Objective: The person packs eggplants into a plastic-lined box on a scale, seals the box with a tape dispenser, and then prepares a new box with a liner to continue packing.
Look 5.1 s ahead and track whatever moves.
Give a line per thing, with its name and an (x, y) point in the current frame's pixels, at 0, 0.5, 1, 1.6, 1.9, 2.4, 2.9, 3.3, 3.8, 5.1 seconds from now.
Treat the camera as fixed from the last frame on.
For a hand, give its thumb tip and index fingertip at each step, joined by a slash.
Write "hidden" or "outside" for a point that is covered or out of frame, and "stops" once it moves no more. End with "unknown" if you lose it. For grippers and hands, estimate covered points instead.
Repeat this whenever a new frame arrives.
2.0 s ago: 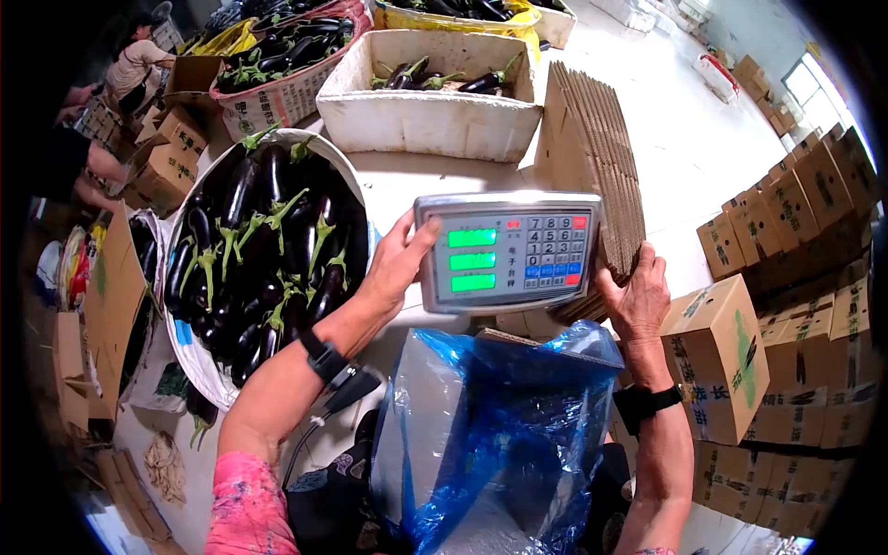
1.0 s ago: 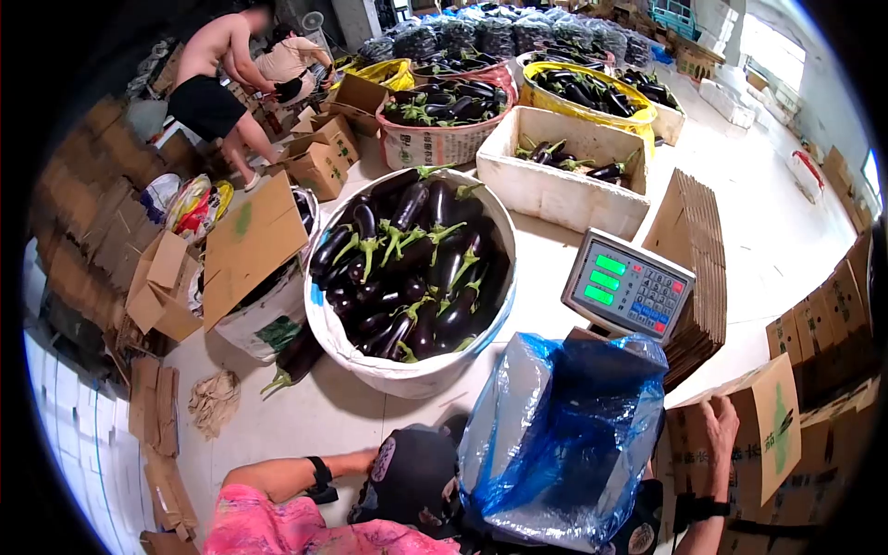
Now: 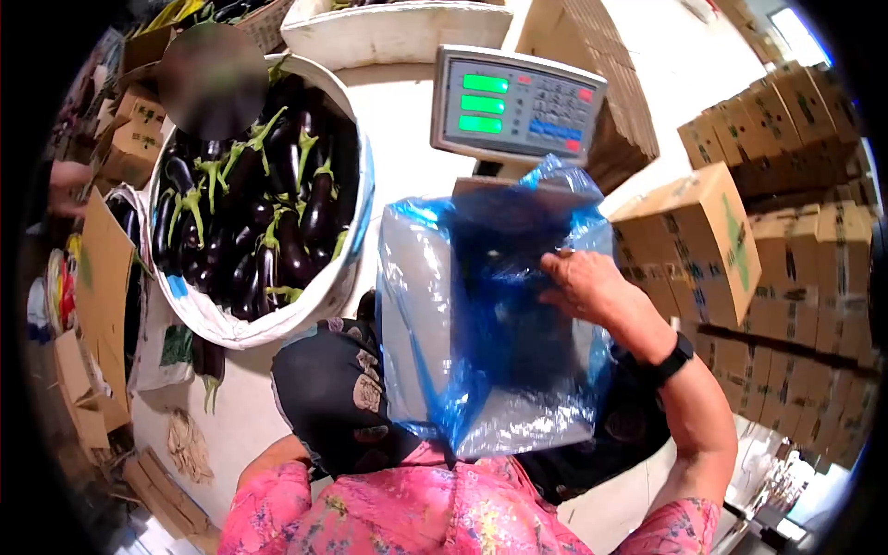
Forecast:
blue plastic liner bag: (497, 316) (505, 308) (506, 297) (499, 273) (507, 274) (539, 265) (530, 271) (506, 264) (492, 263) (507, 262)
dark purple eggplant: hidden hidden hidden hidden (305, 210) (305, 210) (305, 210) (315, 204) (304, 170) hidden
left hand: (334, 422)/(336, 423) (301, 354)/(308, 349) (456, 183)/(452, 181) (435, 126)/(434, 135) (399, 182)/(405, 184) (297, 294)/(302, 285) (240, 243)/(245, 241) (301, 202)/(287, 187) (284, 174)/(298, 185) (312, 278)/(320, 257)
right hand: (547, 293)/(552, 271) (583, 249)/(599, 244) (597, 149)/(594, 157) (512, 301)/(516, 285) (520, 299)/(520, 297) (510, 304)/(503, 300) (504, 315)/(499, 308) (498, 334)/(485, 321) (485, 346)/(486, 326) (497, 303)/(497, 294)

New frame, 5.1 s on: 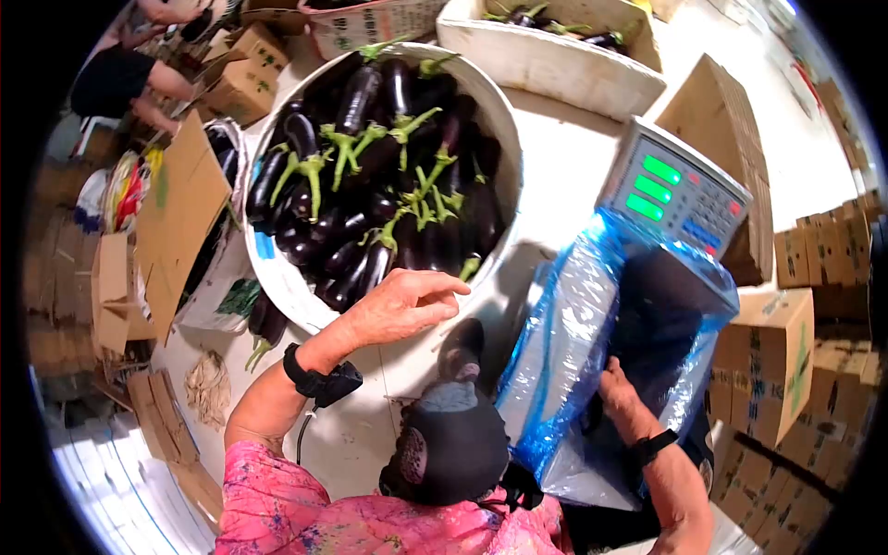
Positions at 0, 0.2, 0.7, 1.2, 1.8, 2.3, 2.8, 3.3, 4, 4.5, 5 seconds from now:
blue plastic liner bag: (617, 354) (617, 354) (617, 354) (617, 354) (617, 354) (617, 354) (617, 354) (617, 354) (602, 375) (584, 377) (582, 380)
glossy purple eggplant: (358, 97) (358, 97) (358, 96) (371, 137) (448, 216) (448, 216) (448, 216) hidden hidden hidden hidden
long-stemmed purple eggplant: hidden hidden hidden hidden hidden (333, 132) (358, 127) (646, 401) (610, 408) stops
left hand: (452, 309)/(464, 289) (416, 258)/(420, 236) (359, 153)/(347, 116) (342, 199)/(350, 154) (371, 105)/(370, 97) (358, 140)/(346, 122) (305, 192)/(327, 173) (602, 342)/(614, 325) (589, 358)/(611, 341) (579, 351)/(609, 339) (574, 346)/(609, 337)
right hand: (590, 371)/(590, 361) (587, 366)/(577, 368) (587, 371)/(579, 365) (583, 373)/(581, 363) (581, 378)/(582, 370) (578, 378)/(580, 372) (590, 379)/(600, 369) (629, 426)/(646, 337) (608, 372)/(626, 358) (593, 364)/(606, 357) (608, 367)/(614, 353)

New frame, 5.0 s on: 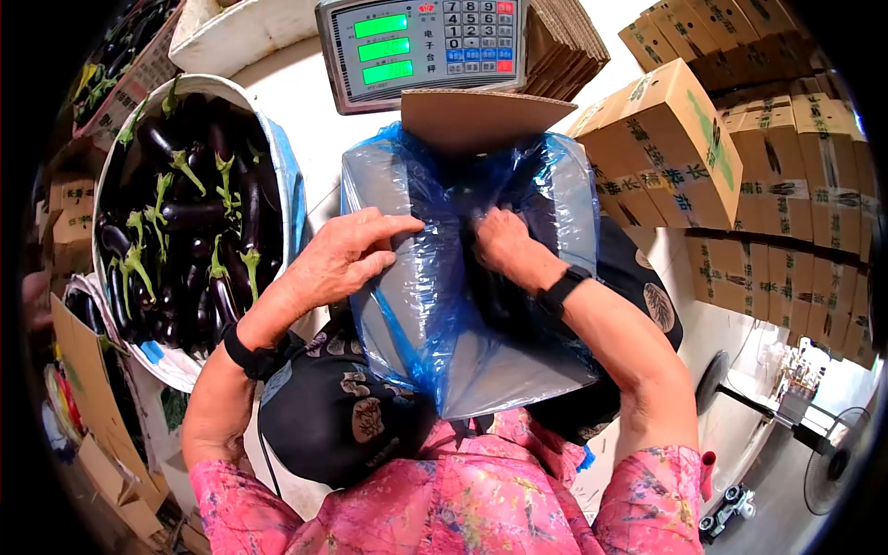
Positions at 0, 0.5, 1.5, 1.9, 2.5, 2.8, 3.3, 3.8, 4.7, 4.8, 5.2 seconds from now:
blue plastic liner bag: (469, 271) (467, 260) (489, 212) (480, 230) (492, 253) (512, 250) (514, 247) (505, 262) (461, 255) (474, 250) (457, 222)
open cardboard box: (475, 261) (475, 261) (475, 261) (482, 241) (486, 260) (500, 259) (503, 254) (488, 264) (472, 243) stops
long-stemmed purple eggplant: (497, 298) (497, 298) (497, 298) (497, 298) (497, 298) (498, 289) (476, 304) (516, 271) (222, 326) (223, 327) (224, 302)
left hand: (387, 258)/(417, 225) (397, 160)/(388, 119) (335, 54)/(338, 66) (379, 95)/(376, 92) (505, 204)/(495, 193) (496, 213)/(493, 211) (485, 196)/(486, 203) (548, 81)/(533, 80) (265, 253)/(257, 239) (275, 253)/(266, 237) (276, 261)/(270, 247)
right hand: (478, 245)/(477, 227) (511, 152)/(507, 131) (610, 55)/(595, 72) (533, 66)/(528, 76) (542, 109)/(543, 128) (545, 109)/(549, 129) (544, 92)/(547, 109) (544, 108)/(546, 120) (461, 249)/(482, 242) (463, 249)/(486, 244) (459, 239)/(465, 246)

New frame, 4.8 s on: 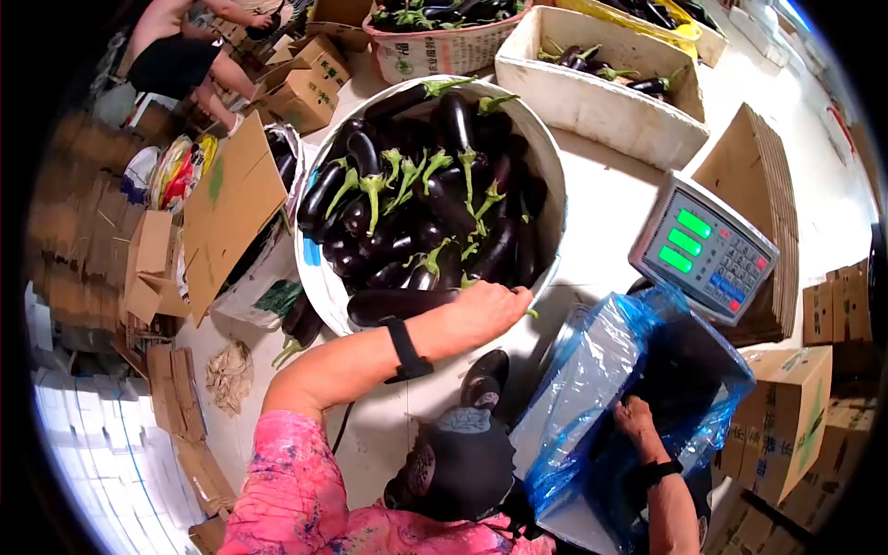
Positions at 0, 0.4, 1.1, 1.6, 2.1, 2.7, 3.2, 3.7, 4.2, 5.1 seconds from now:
blue plastic liner bag: (627, 416) (636, 391) (637, 384) (637, 384) (654, 419) (643, 411) (630, 404) stops
long-stemmed purple eggplant: (402, 307) (417, 289) (442, 247) (442, 247) (442, 247) (442, 247) (442, 247) (473, 244) (662, 437) hidden
long dark eggplant: (395, 103) (395, 103) (397, 106) (453, 179) (611, 462) (598, 445) (633, 448) (633, 448) hidden hidden
left hand: (509, 309)/(512, 292) (503, 313)/(507, 299) (418, 113)/(417, 83) (471, 127)/(475, 95) (661, 442)/(643, 418) (622, 427)/(625, 413) (541, 249)/(547, 220) (480, 268)/(497, 227) (622, 375)/(669, 348) (485, 290)/(476, 253)
right hand: (607, 405)/(621, 412) (612, 396)/(608, 403) (602, 423)/(610, 414) (612, 386)/(619, 405) (689, 434)/(699, 425) (685, 424)/(691, 417) (707, 435)/(707, 420) (681, 445)/(663, 438) (688, 409)/(658, 409) (598, 396)/(628, 367)

